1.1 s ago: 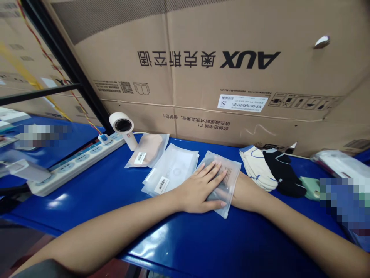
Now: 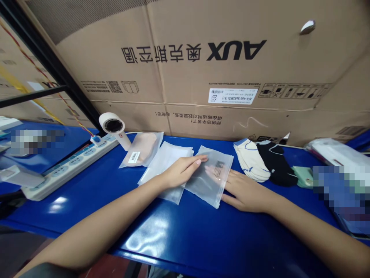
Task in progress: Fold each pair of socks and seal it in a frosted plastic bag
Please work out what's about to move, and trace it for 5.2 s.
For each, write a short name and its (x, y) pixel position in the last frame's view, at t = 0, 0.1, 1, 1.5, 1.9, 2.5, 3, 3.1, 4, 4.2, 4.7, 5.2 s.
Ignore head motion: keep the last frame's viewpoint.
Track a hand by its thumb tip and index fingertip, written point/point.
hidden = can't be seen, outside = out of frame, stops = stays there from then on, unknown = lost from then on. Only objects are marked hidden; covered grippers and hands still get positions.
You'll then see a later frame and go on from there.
left hand: (201, 161)/(210, 159) (202, 164)/(212, 157) (204, 170)/(209, 154) (205, 171)/(209, 155) (207, 172)/(209, 154) (208, 172)/(210, 156) (207, 175)/(209, 155) (206, 175)/(211, 158) (205, 177)/(213, 161) (206, 178)/(213, 160) (204, 181)/(213, 160) (198, 175)/(211, 160)
right hand: (219, 197)/(205, 175) (215, 193)/(202, 171) (205, 183)/(196, 160) (205, 184)/(195, 164) (207, 182)/(200, 158) (205, 177)/(197, 156) (207, 189)/(196, 165) (203, 188)/(192, 165) (208, 193)/(191, 186) (210, 191)/(197, 186) (212, 191)/(204, 186) unknown

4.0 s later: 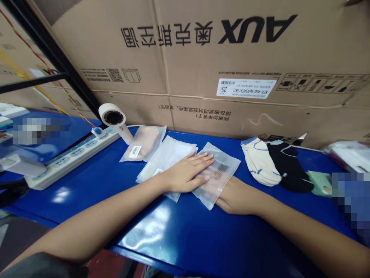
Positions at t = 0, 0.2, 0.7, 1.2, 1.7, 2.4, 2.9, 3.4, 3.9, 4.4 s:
frosted bag with dark socks: (215, 174) (215, 172) (214, 172) (213, 172) (212, 173) (221, 189) (218, 187) (216, 182) (217, 183) (214, 179)
left hand: (208, 177)/(218, 161) (209, 179)/(218, 159) (207, 182)/(218, 160) (201, 175)/(215, 160) (199, 158)/(205, 150) (208, 182)/(205, 162) (234, 227)/(232, 181) (229, 215)/(228, 177) (224, 243)/(232, 189) (216, 213)/(220, 208)
right hand: (211, 195)/(193, 187) (214, 194)/(200, 187) (216, 193)/(207, 187) unknown

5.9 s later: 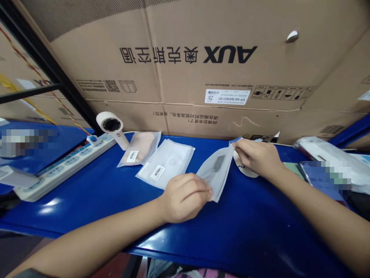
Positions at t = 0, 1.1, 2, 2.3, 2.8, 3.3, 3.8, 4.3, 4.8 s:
frosted bag with dark socks: (214, 171) (152, 125) (168, 151) (165, 151) (151, 162) stops
stack of empty frosted bags: (166, 164) (170, 168) (215, 161) (208, 166) (208, 170) (204, 168) (170, 153) stops
cream socks with blue trim: (246, 166) (246, 166) (246, 166) (246, 166) (249, 151) (249, 156) (254, 172) (257, 175) (253, 170)
left hand: (207, 197)/(213, 198) (146, 126)/(146, 124) (165, 164)/(181, 151) (166, 171)/(177, 150) (209, 178)/(198, 155) (200, 163)/(198, 147) (169, 149)/(163, 127) (228, 177)/(225, 155) (223, 175)/(221, 154)
right hand: (239, 147)/(236, 149) (185, 154)/(189, 145) (230, 146)/(230, 144) (223, 150)/(216, 145) (229, 163)/(237, 145) (242, 173)/(234, 158) (248, 178)/(245, 179) (227, 162)/(230, 163) (232, 152)/(234, 157)

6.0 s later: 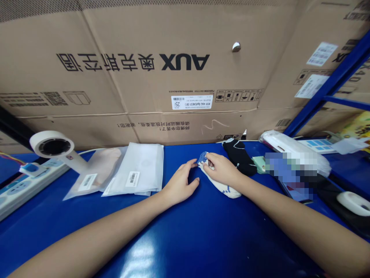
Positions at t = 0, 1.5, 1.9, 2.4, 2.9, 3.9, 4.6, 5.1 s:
cream socks with blue trim: (220, 179) (220, 182) (221, 198) (217, 193) (228, 198) (225, 207) (217, 217) (214, 198)
frosted bag with barcode label: hidden hidden hidden (145, 169) (172, 178) (188, 192) (194, 171) (211, 164)
left hand: (198, 179)/(198, 160) (203, 169)/(196, 167) (205, 181)/(204, 167) (172, 153)/(161, 163) (181, 166)/(179, 174) (199, 176)/(196, 184) (219, 198)/(214, 199) (203, 175)/(196, 158)
right hand: (204, 165)/(210, 166) (207, 168)/(211, 162) (207, 177)/(209, 170) (211, 167)/(208, 170) (218, 164)/(215, 167) (203, 179)/(204, 179) (205, 177)/(208, 176) (210, 177)/(206, 167)

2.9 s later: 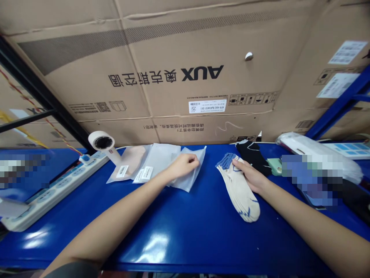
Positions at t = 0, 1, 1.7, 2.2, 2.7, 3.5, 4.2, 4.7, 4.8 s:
cream socks with blue trim: (238, 189) (235, 198) (227, 204) (225, 188) (223, 185) (220, 170) (221, 162) (219, 160) (217, 160)
frosted bag with barcode label: (188, 171) (203, 184) (208, 166) (224, 160) (216, 156) (213, 156) (215, 157) stops
left hand: (196, 162)/(194, 169) (213, 171)/(210, 178) (230, 189)/(225, 191) (216, 169)/(210, 154) (221, 172)/(221, 166) (214, 165)/(216, 162) (217, 167)/(220, 164) (212, 162)/(216, 161) (207, 162)/(212, 160)
right hand: (230, 161)/(227, 165) (216, 174)/(217, 175) (218, 171)/(220, 172) (223, 172)/(218, 163) (218, 168)/(216, 159) (218, 174)/(217, 165) (222, 166)/(225, 160) (219, 167)/(216, 163) (219, 171)/(216, 167)

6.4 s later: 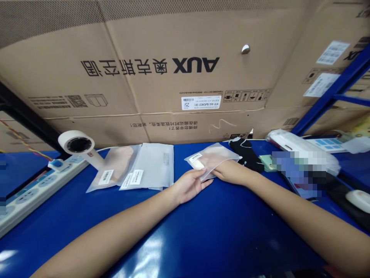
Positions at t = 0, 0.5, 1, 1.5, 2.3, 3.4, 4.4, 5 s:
cream socks with blue trim: (210, 158) (211, 159) (213, 154) (212, 156) (213, 158) (206, 177) (213, 176) (212, 173)
frosted bag with barcode label: (212, 160) (211, 161) (214, 155) (212, 158) (214, 160) (211, 176) (217, 175) (217, 175)
left hand: (207, 169)/(211, 165) (202, 164)/(209, 164) (198, 160)/(206, 163) (203, 172)/(208, 167) (200, 160)/(201, 158) (204, 169)/(201, 154) (213, 180)/(210, 160) (215, 185)/(212, 160)
right hand: (210, 170)/(200, 171) (208, 173)/(200, 164) (210, 167)/(203, 156) (204, 176)/(194, 166) (210, 176)/(201, 155) (205, 176)/(194, 163) (212, 162)/(212, 163) (217, 182)/(224, 180)

